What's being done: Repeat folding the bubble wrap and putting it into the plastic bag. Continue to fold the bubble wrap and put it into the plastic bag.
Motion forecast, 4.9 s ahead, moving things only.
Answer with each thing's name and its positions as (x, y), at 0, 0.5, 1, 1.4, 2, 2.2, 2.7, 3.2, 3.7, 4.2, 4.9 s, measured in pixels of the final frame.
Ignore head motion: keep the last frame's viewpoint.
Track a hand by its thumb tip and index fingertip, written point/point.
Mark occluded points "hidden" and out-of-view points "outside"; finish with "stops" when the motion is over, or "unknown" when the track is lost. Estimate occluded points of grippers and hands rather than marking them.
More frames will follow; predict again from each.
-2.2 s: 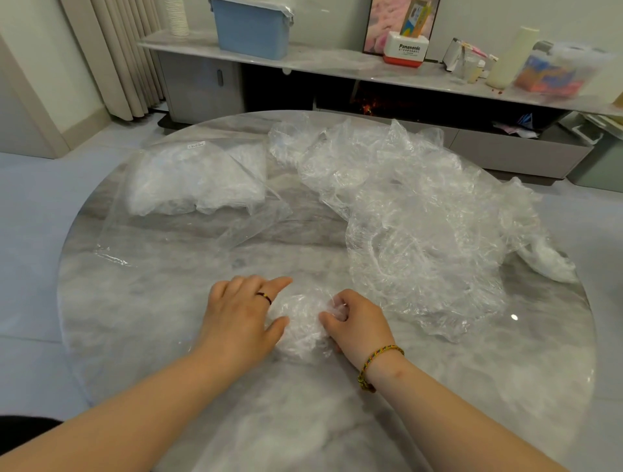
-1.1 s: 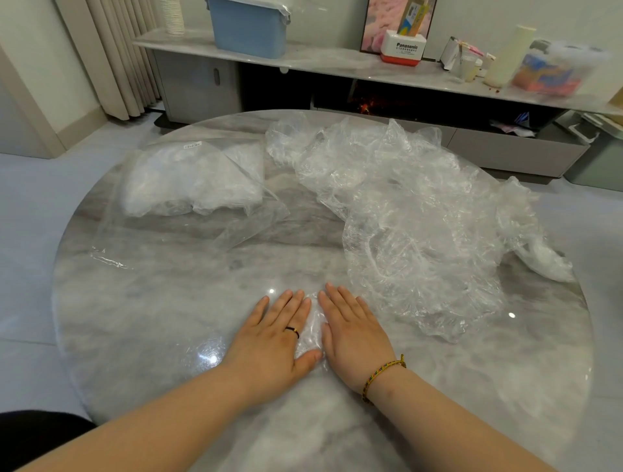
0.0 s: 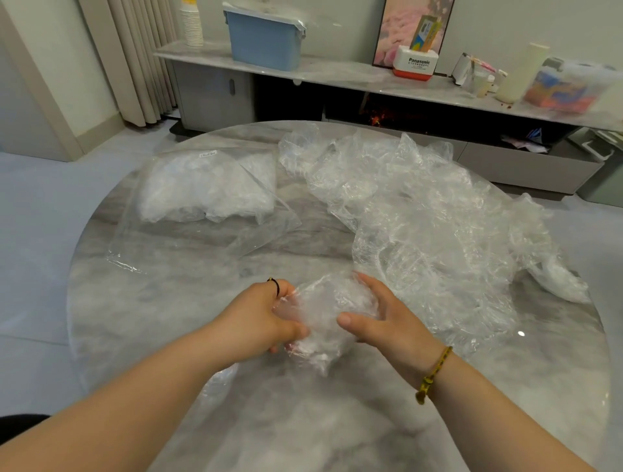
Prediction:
clear plastic wrap piece: (326, 319) (340, 302) (289, 163) (186, 235) (189, 205) (185, 216) (186, 198) (182, 217) (171, 224) stops
clear plastic bag: (201, 207) (201, 207) (197, 201) (192, 198) (190, 192) (188, 193) (194, 190) (196, 192) (196, 192) (199, 206) (199, 206)
left hand: (310, 326)/(306, 308) (221, 223)/(223, 225) (160, 259)/(154, 224) (140, 256)/(118, 201) (142, 256)/(123, 194) (137, 259)/(118, 194) (135, 259)/(124, 193) (129, 258)/(118, 192) (125, 254)/(111, 188) (128, 241)/(123, 200) (284, 324)/(276, 335)
right hand: (320, 317)/(338, 272) (352, 305)/(354, 304) (288, 193)/(281, 176) (201, 230)/(181, 221) (192, 221)/(177, 209) (189, 227)/(175, 223) (190, 181)/(196, 176) (178, 229)/(175, 228) (174, 219)/(156, 198) (171, 231)/(149, 200) (375, 349)/(390, 317)

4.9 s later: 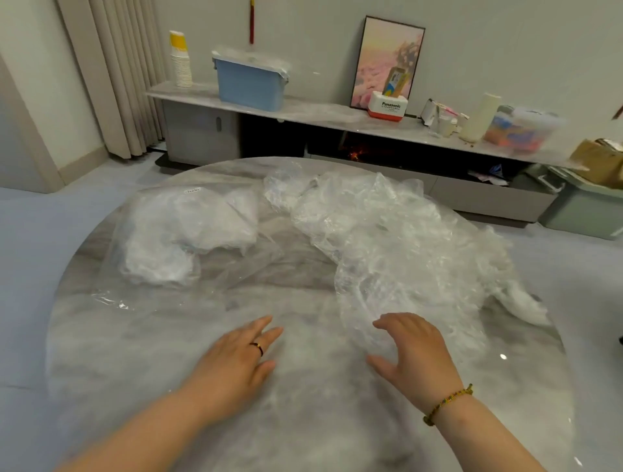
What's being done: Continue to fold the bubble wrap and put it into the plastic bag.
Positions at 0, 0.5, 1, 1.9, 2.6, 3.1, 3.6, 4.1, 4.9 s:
clear plastic wrap piece: (380, 302) (359, 301) (303, 336) (319, 358) (313, 360) (313, 359) (313, 358) (294, 365) (316, 349)
left hand: (271, 357)/(263, 368) (298, 369)/(305, 305) (257, 356)/(289, 354) (308, 344)/(310, 321) (310, 360)/(316, 309) (309, 360)/(316, 309) (311, 362)/(314, 309) (282, 342)/(277, 335) (288, 347)/(306, 352)
right hand: (359, 378)/(372, 346) (336, 342)/(331, 351) (330, 382)/(319, 354) (342, 343)/(348, 329) (321, 335)/(310, 349) (323, 338)/(314, 348) (319, 346)/(314, 355) (332, 374)/(330, 355) (290, 400)/(289, 407)

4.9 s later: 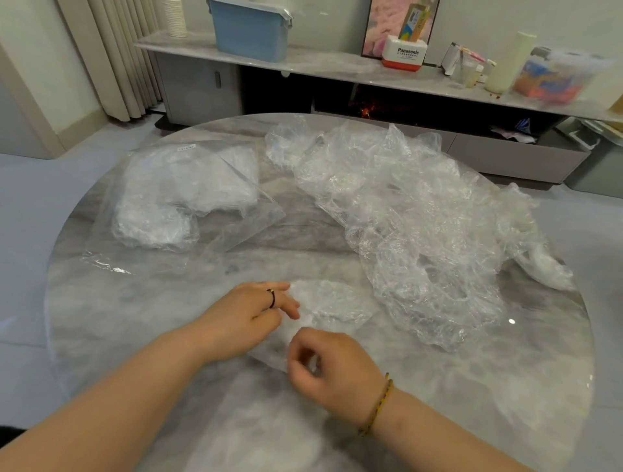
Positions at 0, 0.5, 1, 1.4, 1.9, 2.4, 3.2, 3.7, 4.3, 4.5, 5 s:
clear plastic wrap piece: (316, 313) (316, 335) (336, 343) (329, 343) (327, 341) (326, 343) (313, 344) (314, 341) (297, 241) (227, 177) (163, 215)
clear plastic bag: (185, 204) (185, 204) (185, 204) (185, 204) (185, 204) (185, 204) (185, 204) (185, 204) (185, 204) (185, 204) (176, 192)
left hand: (286, 311)/(306, 316) (301, 339)/(294, 328) (334, 314)/(329, 327) (340, 365)/(334, 297) (349, 341)/(322, 306) (335, 350)/(310, 351) (309, 332)/(290, 319) (305, 327)/(299, 310) (125, 224)/(132, 220) (141, 250)/(139, 237) (107, 242)/(95, 187)
right hand: (288, 364)/(288, 371) (352, 312)/(351, 322) (354, 320)/(354, 327) (337, 308)/(326, 276) (336, 298)/(337, 271) (347, 325)/(337, 275) (338, 315)/(338, 315) (314, 347)/(305, 326) (298, 254)/(296, 254) (230, 194)/(231, 190) (184, 208)/(173, 201)

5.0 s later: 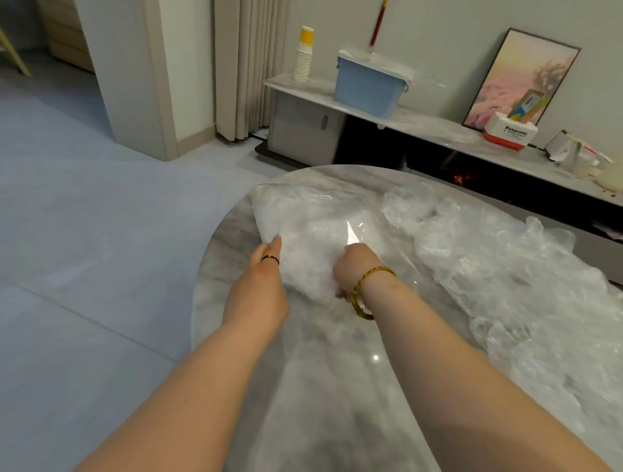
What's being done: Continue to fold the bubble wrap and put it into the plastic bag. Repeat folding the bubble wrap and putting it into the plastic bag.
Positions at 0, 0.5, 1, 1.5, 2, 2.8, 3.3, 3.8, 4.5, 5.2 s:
clear plastic wrap piece: (316, 268) (299, 266) stops
clear plastic wrap piece: hidden hidden hidden hidden hidden (551, 393) (560, 401) (494, 425) (529, 437) outside
clear plastic wrap piece: hidden hidden hidden hidden hidden hidden outside (577, 419) (584, 421) (453, 380)
left hand: (266, 283)/(266, 228) (264, 289)/(275, 231) (262, 289)/(275, 233) (271, 282)/(271, 255) (397, 324)/(408, 287) (439, 425)/(394, 393) (513, 442)/(470, 363) (423, 429)/(413, 435) (411, 373)/(406, 325) (385, 419)/(391, 393)
right hand: (334, 264)/(338, 261) (295, 267)/(304, 262) (309, 254)/(319, 249) (314, 256)/(328, 240) (444, 337)/(435, 309) (579, 430)/(567, 415) (535, 414)/(506, 413) outside/(471, 404) outside/(552, 466) (495, 417)/(513, 416)

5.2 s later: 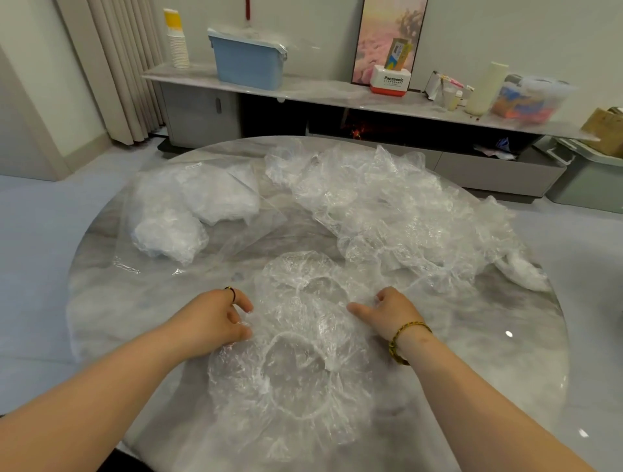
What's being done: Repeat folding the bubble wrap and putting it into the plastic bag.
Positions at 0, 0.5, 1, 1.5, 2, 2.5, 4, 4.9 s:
clear plastic wrap piece: (290, 380) (283, 362) (290, 342) (296, 339) (311, 345) (301, 347) (296, 324) (322, 336)
clear plastic wrap piece: (316, 287) (388, 255) (375, 259) stops
left hand: (253, 329)/(254, 308) (255, 299)/(249, 277) (280, 381)/(287, 339) (278, 352)/(267, 343) (299, 311)/(293, 315) (287, 351)/(283, 342) (277, 304)/(282, 303) (313, 313)/(313, 302)
right hand: (348, 303)/(370, 300) (425, 270)/(438, 263) (299, 440)/(292, 373) (324, 318)/(329, 325) (323, 312)/(326, 311) (306, 312)/(307, 335) (282, 408)/(282, 394) (354, 320)/(353, 319)

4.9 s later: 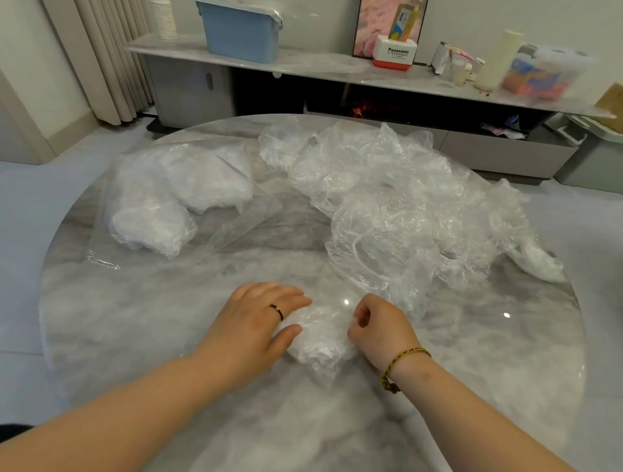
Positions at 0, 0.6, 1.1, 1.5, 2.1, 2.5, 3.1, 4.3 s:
clear plastic wrap piece: (321, 336) (321, 357) (324, 350) (322, 351) (314, 318) (319, 308) (257, 187) (221, 228)
clear plastic bag: (179, 201) (179, 201) (179, 201) (179, 201) (179, 201) (179, 201) (164, 190) (167, 203)
left hand: (311, 315)/(311, 302) (321, 359)/(300, 345) (327, 367)/(334, 308) (316, 341)/(307, 303) (306, 291)/(307, 280) (296, 321)/(293, 318) (172, 230)/(180, 229) (206, 317)/(217, 268)
right hand: (356, 319)/(355, 319) (318, 319)/(322, 287) (326, 322)/(335, 328) (322, 332)/(322, 303) (323, 324)/(323, 313) (311, 310)/(303, 306) (250, 187)/(235, 177) (207, 224)/(199, 234)

